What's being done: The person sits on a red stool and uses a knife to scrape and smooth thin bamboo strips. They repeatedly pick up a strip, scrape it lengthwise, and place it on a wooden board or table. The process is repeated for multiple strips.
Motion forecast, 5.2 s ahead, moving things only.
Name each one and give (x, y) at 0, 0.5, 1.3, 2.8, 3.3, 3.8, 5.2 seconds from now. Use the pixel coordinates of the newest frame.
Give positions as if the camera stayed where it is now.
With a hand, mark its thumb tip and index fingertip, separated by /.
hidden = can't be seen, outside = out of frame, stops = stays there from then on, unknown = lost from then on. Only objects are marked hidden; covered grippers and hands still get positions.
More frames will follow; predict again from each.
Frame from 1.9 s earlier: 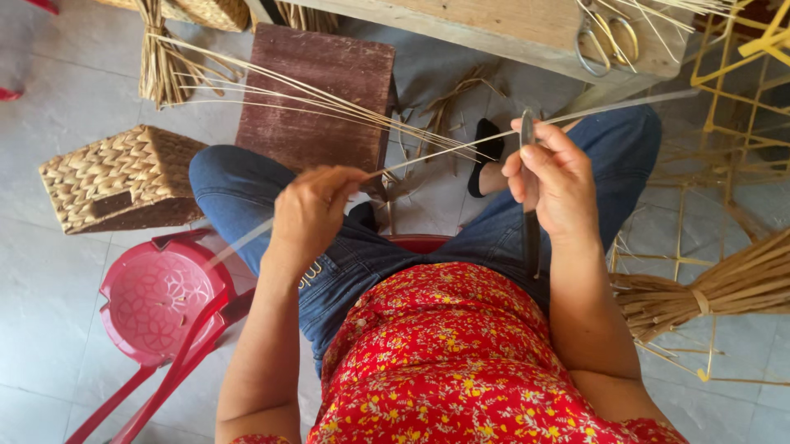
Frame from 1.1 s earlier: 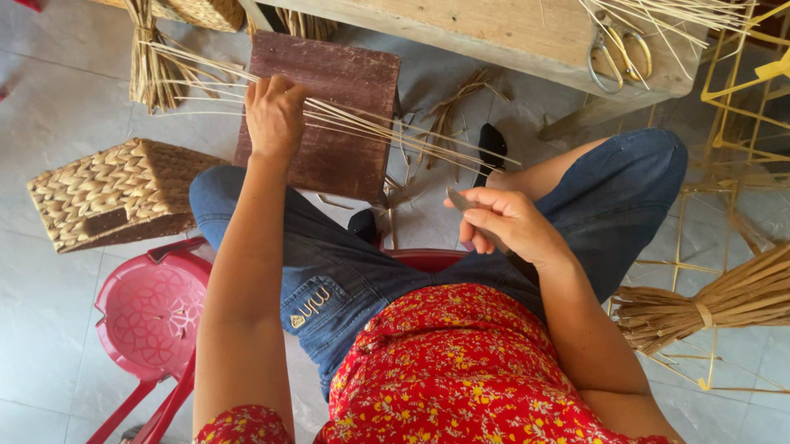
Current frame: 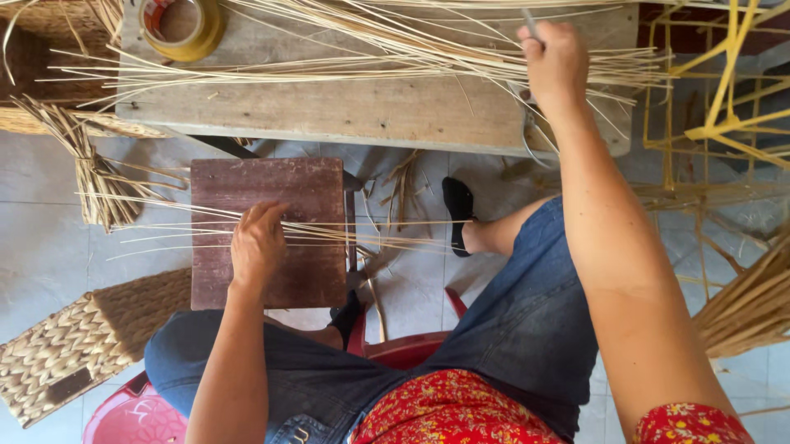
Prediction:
knife with black handle: (538, 49) (499, 98) (413, 203) (547, 358) (659, 330) (499, 395) (522, 379)
thin bamboo strip: hidden hidden (332, 222) (476, 356) (460, 376) (474, 365) (499, 350)
left hand: (276, 218)/(284, 206) (278, 208)/(284, 198) (318, 281)/(318, 251) (391, 432)/(402, 418) (361, 433)/(375, 421) (397, 422)/(409, 411) (397, 412)/(408, 398)
right hand: (524, 36)/(521, 30) (477, 33)/(486, 34) (380, 202)/(382, 195) (536, 342)/(530, 311) (668, 307)/(678, 277) (486, 393)/(475, 356) (511, 365)/(498, 335)

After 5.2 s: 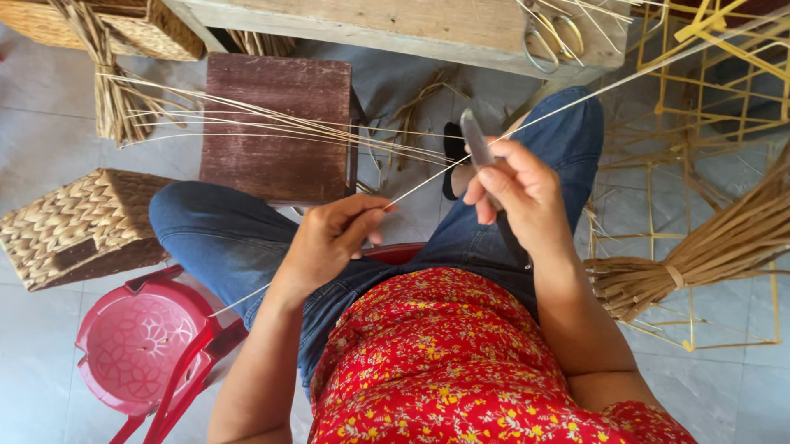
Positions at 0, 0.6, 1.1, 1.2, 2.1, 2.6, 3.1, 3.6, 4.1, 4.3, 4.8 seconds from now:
knife with black handle: (495, 187) (518, 169) (461, 207) (452, 203) (520, 159) (459, 193) (520, 160) (469, 180) (490, 166) (471, 173) (466, 174)
thin bamboo strip: (475, 153) (477, 149) (456, 148) (461, 154) (464, 129) (466, 142) (462, 137) (462, 144) (456, 146) (449, 142) (443, 145)
left hand: (380, 212)/(392, 208) (362, 229)/(373, 228) (385, 201)/(398, 196) (398, 202)/(410, 194) (372, 204)/(386, 201) (383, 204)/(396, 200) (375, 213)/(387, 210) stops
right hand: (485, 170)/(476, 148) (510, 151)/(502, 132) (452, 207)/(439, 165) (437, 200)/(425, 174) (508, 150)/(509, 106) (446, 187)/(438, 157) (505, 140)/(501, 104) (461, 176)/(451, 147) (476, 148)/(467, 130) (459, 166)/(449, 128) (453, 158)/(443, 134)

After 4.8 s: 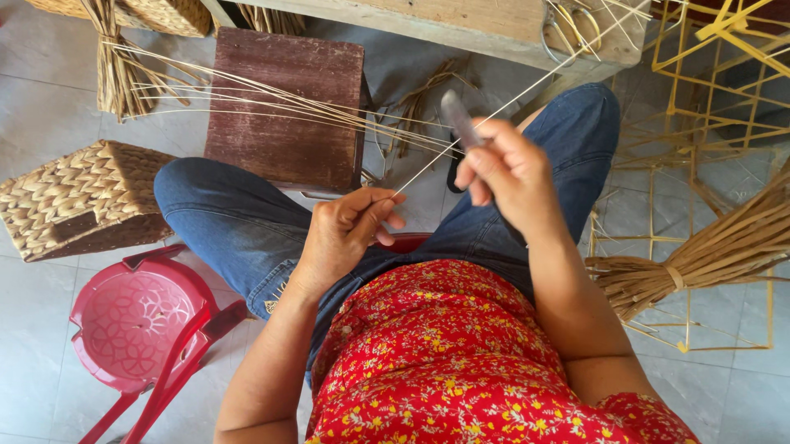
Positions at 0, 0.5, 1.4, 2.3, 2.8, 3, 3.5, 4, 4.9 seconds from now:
knife with black handle: (484, 169) (441, 193) (462, 180) (461, 179) (494, 169) (452, 185) (527, 156) (574, 151) (536, 158)
thin bamboo strip: (463, 138) (443, 148) (448, 147) (442, 148) (431, 164) (432, 157) (433, 167) (357, 177) (261, 94)
left hand: (390, 200)/(401, 197) (400, 192)/(405, 182) (395, 199)/(405, 201) (388, 199)/(398, 200) (361, 230)/(365, 206) (402, 204)/(412, 194) (356, 223)/(365, 225) (277, 220)/(288, 214) (262, 94)/(272, 89)
right hand: (472, 153)/(463, 127) (428, 189)/(417, 165) (450, 174)/(440, 148) (446, 169)/(434, 144) (483, 150)/(473, 126) (436, 179)/(428, 154) (520, 129)/(513, 110) (576, 116)/(576, 98) (535, 122)/(529, 109)

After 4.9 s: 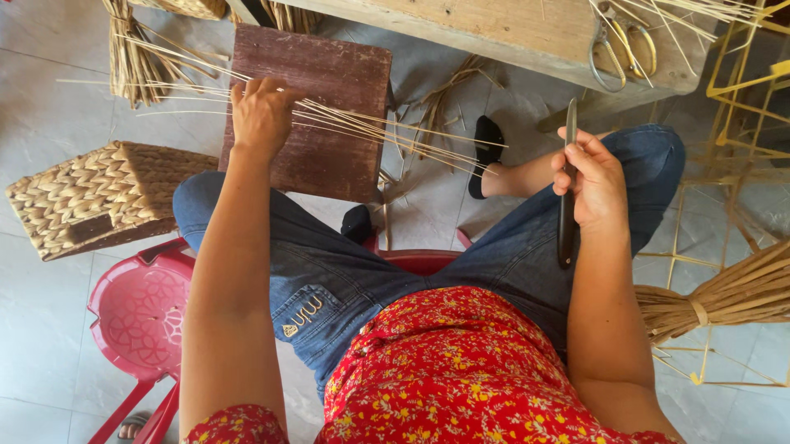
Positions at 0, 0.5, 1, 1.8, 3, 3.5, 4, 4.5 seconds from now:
knife with black handle: (569, 183) (565, 167) (578, 102) (571, 87) (554, 98) (551, 111) (574, 83) (571, 86)
thin bamboo strip: (290, 101) (336, 105) (364, 97) hidden hidden hidden hidden hidden
thin bamboo strip: hidden hidden hidden hidden hidden (740, 9) (721, 80) (711, 95)
left hand: (291, 101)/(302, 96) (299, 104)/(318, 83) (347, 70)/(356, 56) outside unknown
right hand: (571, 146)/(565, 132) (564, 131)/(557, 117) (578, 65)/(567, 58) (573, 49)/(560, 41) (555, 57)/(541, 52) (555, 59)/(550, 67) (576, 51)/(598, 19) (586, 51)/(585, 39)

